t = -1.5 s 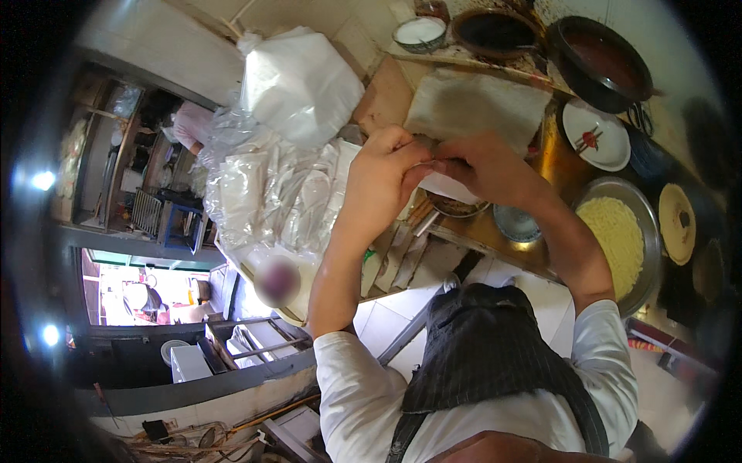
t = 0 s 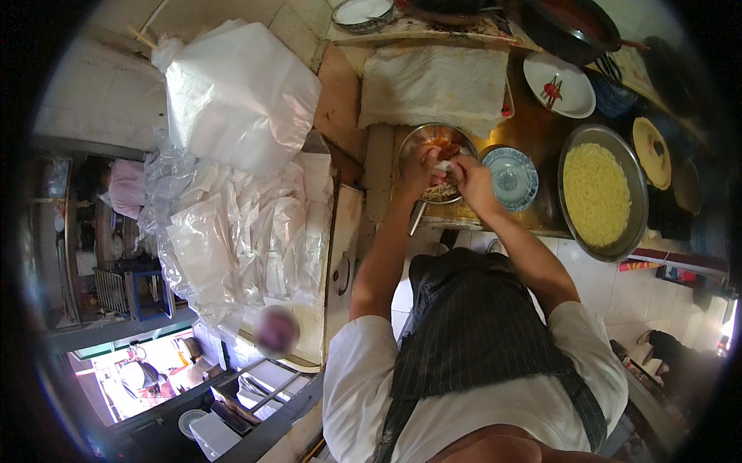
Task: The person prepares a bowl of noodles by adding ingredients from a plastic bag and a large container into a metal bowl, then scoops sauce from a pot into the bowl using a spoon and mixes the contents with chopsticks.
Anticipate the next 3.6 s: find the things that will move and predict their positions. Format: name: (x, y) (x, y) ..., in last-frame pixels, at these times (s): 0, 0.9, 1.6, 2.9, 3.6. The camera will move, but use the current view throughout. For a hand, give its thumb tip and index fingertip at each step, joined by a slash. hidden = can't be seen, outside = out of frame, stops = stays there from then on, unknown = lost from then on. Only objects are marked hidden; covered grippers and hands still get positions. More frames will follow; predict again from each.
small white plastic bag: (444, 170) (439, 165) (441, 150) (573, 91) hidden
left hand: (437, 154)/(440, 158) (424, 162)/(423, 157) (424, 160)/(434, 142) (561, 103)/(560, 90) (423, 308)/(422, 303)
right hand: (456, 168)/(454, 163) (454, 163)/(456, 161) (492, 188)/(488, 176) (575, 290)/(574, 288) (534, 282)/(533, 280)

